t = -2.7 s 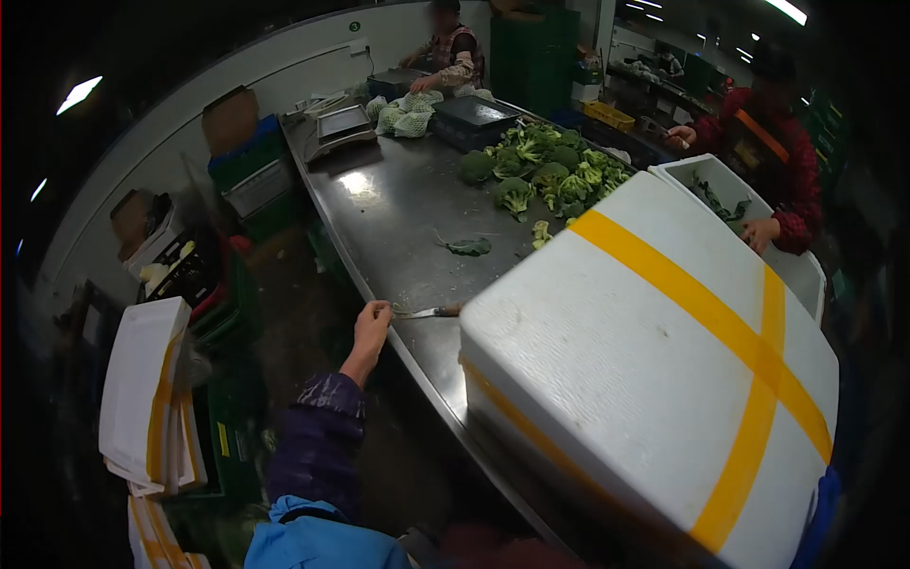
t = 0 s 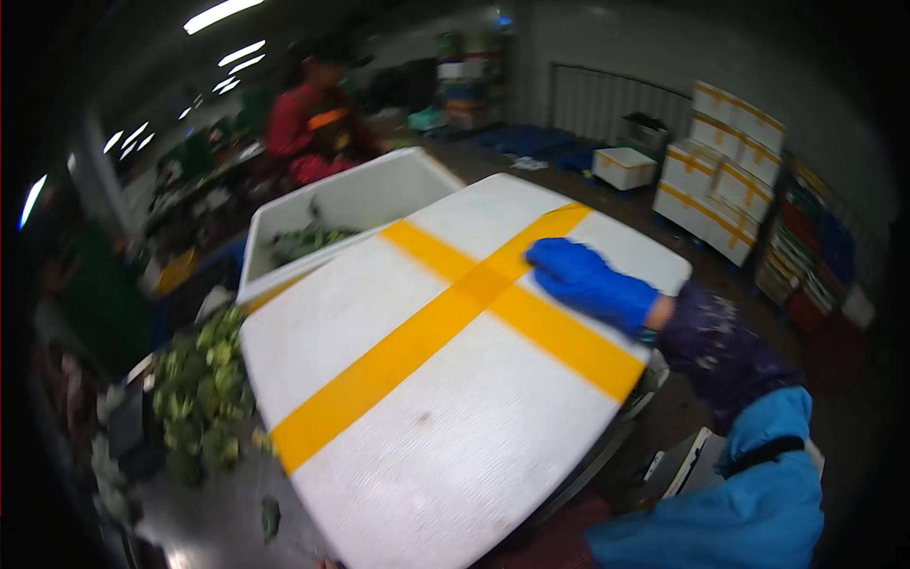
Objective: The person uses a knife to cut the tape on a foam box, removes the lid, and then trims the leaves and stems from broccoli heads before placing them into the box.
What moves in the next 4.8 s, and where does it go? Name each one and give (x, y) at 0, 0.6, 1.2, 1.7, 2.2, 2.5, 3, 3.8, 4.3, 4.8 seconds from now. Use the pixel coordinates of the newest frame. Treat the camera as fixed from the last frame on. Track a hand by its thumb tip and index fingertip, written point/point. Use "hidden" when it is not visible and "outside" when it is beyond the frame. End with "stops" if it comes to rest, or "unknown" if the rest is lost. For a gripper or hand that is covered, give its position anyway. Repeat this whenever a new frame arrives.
curved knife with wooden handle: hidden (256, 490) (259, 402) (257, 416) (298, 561) outside outside outside outside outside

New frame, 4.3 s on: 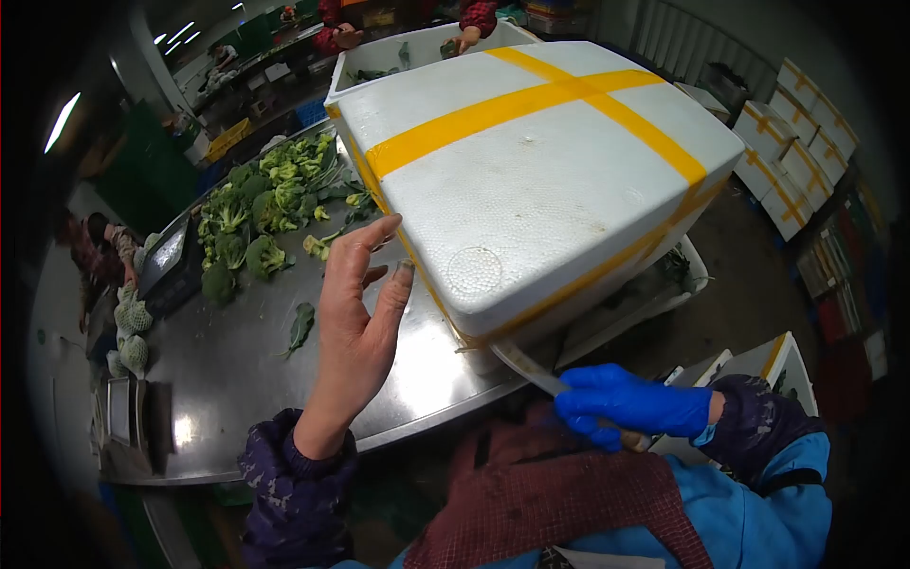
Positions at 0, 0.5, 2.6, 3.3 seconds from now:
curved knife with wooden handle: (549, 381) (610, 350) hidden (666, 132)
left hand: (405, 269)/(395, 223) (438, 237)/(389, 197) unknown
right hand: (558, 399)/(565, 413) (620, 366)/(626, 384) (694, 170)/(685, 169) (674, 146)/(664, 156)

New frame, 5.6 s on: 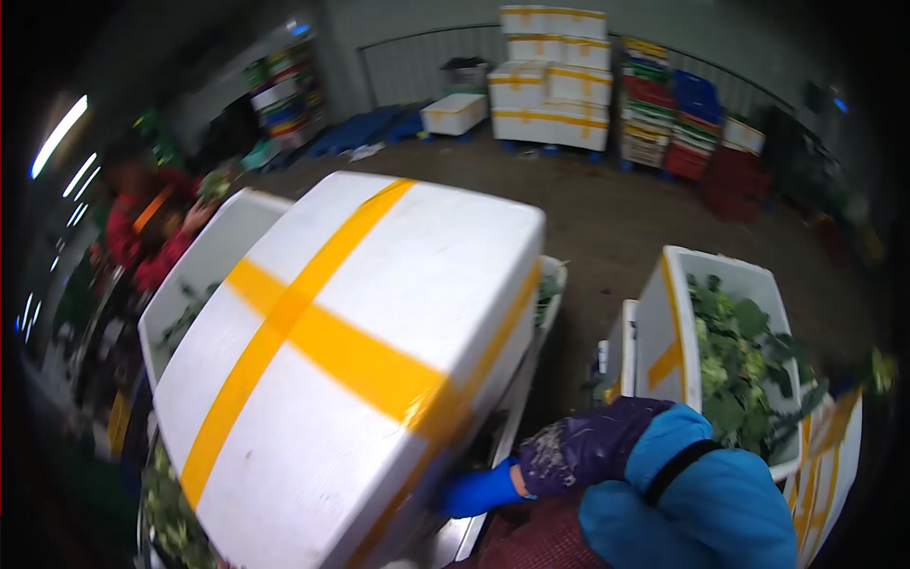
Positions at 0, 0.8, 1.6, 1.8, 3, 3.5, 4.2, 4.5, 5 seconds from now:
white foam lid with yellow tape cross: hidden (185, 335) (366, 74) (478, 34) hidden hidden hidden hidden hidden

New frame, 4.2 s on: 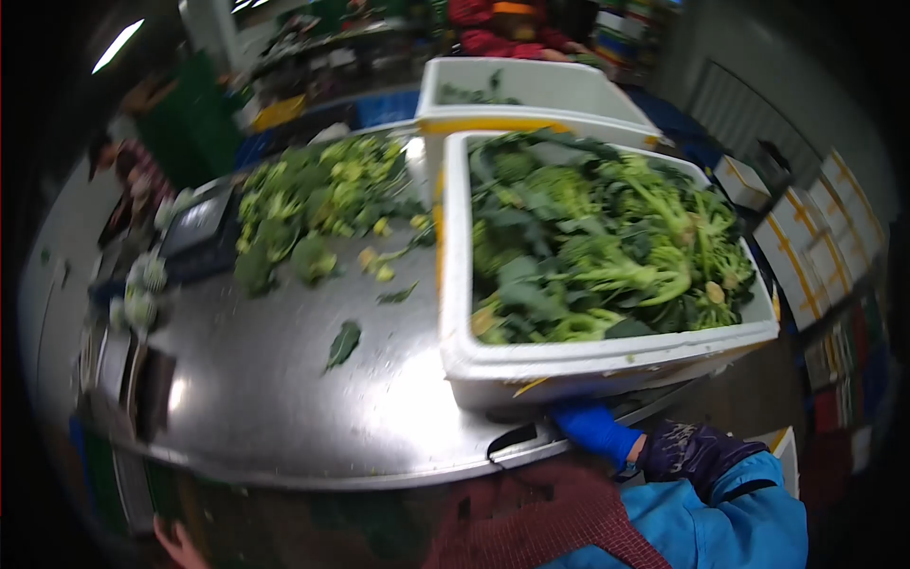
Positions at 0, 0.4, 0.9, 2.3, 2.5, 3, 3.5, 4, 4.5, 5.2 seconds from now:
curved knife with wooden handle: hidden hidden (578, 425) (554, 456) (525, 453) (369, 413) (331, 312) (652, 300) (667, 428) (666, 473)
leafy broccoli head: (590, 277) (590, 277) (590, 277) (516, 142) (406, 225) (365, 381) (373, 414) (442, 409) hidden hidden
leafy broccoli head: (555, 196) (555, 196) (555, 196) (555, 196) (555, 196) (555, 196) (555, 196) (555, 196) (555, 196) (573, 217)
left hand: (170, 524)/(162, 513) (492, 238)/(494, 204) (576, 206)/(555, 163) (480, 129)/(517, 142) (365, 220)/(410, 222) (333, 386)/(366, 383) (344, 410)/(377, 416) (376, 399)/(433, 429) (451, 346)/(494, 343) (569, 222)/(572, 164)
right hand: (559, 419)/(552, 404) (569, 417)/(565, 406) (588, 433)/(585, 421) (547, 479)/(551, 478) (515, 478)/(518, 477) (367, 434)/(361, 379) (336, 342)/(344, 332) (613, 368)/(600, 351) (764, 554)/(778, 545) (650, 480)/(644, 476)

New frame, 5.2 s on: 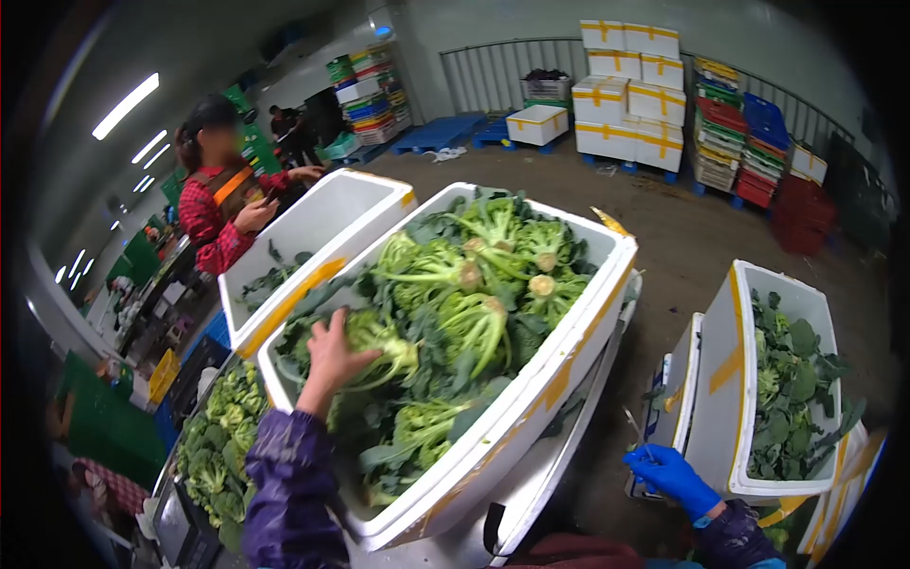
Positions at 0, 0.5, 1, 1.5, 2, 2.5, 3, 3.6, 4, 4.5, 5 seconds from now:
curved knife with wooden handle: (644, 444) (629, 430) (578, 489) outside outside (301, 565) (847, 338) (676, 310) (680, 304) (686, 296) (691, 288)
leafy broccoli head: (375, 349) (359, 345) (335, 477) (327, 564) outside outside (779, 380) hidden hidden hidden hidden
broccoli head with long leaves: (473, 329) (473, 329) (473, 329) (473, 329) (473, 329) (473, 329) (473, 329) (473, 329) (473, 330) (442, 323) (613, 288)
left hand: (374, 357)/(340, 309) (337, 358)/(332, 306) (286, 501)/(260, 463) outside/(339, 566) outside outside (348, 565)/(401, 494) (431, 472)/(433, 445) (427, 465)/(430, 442) (428, 469)/(433, 445) (435, 475)/(439, 452)
right hand: (633, 464)/(628, 462) (628, 449)/(623, 456) (572, 522)/(563, 511) outside outside/(344, 559) outside (823, 387)/(832, 366) (674, 338)/(670, 326) (475, 334)/(495, 312) (454, 321)/(471, 286) (669, 309)/(652, 305)

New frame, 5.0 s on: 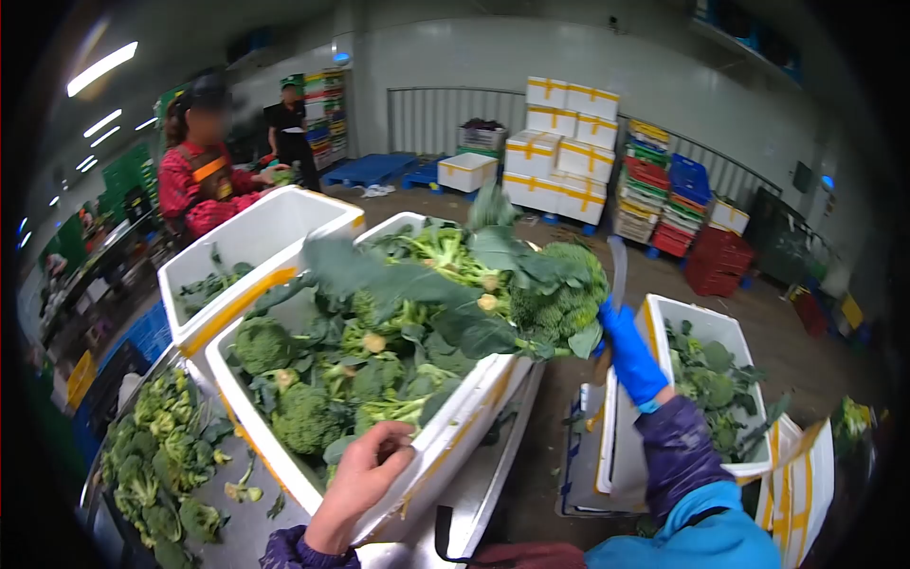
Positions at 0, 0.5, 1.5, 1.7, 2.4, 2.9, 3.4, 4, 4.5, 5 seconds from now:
curved knife with wooden handle: (617, 292) hidden hidden hidden (666, 449) (691, 470) hidden hidden hidden hidden
broccoli head with long leaves: (555, 294) (582, 384) (555, 470) (550, 483) (679, 377) (737, 433) stops
broccoli head with long pale stalks: (434, 256) (434, 256) (434, 256) (434, 256) (434, 256) (434, 256) (434, 256) (387, 260) (535, 244) hidden
left hand: (412, 454)/(412, 434) (409, 452)/(410, 433) (403, 447)/(406, 433) (404, 443)/(408, 433) (402, 446)/(407, 437) (416, 448)/(421, 438) (460, 367)/(462, 353) (447, 381)/(451, 369) (450, 375)/(452, 363) (447, 381)/(451, 374)
right hand: (601, 306)/(585, 308) (600, 376)/(585, 370) (568, 441)/(553, 434) (563, 454)/(547, 447) (680, 416)/(671, 403) (714, 437)/(704, 434) (534, 317)/(524, 306) (388, 284)/(405, 262) (570, 266)/(550, 268) unknown

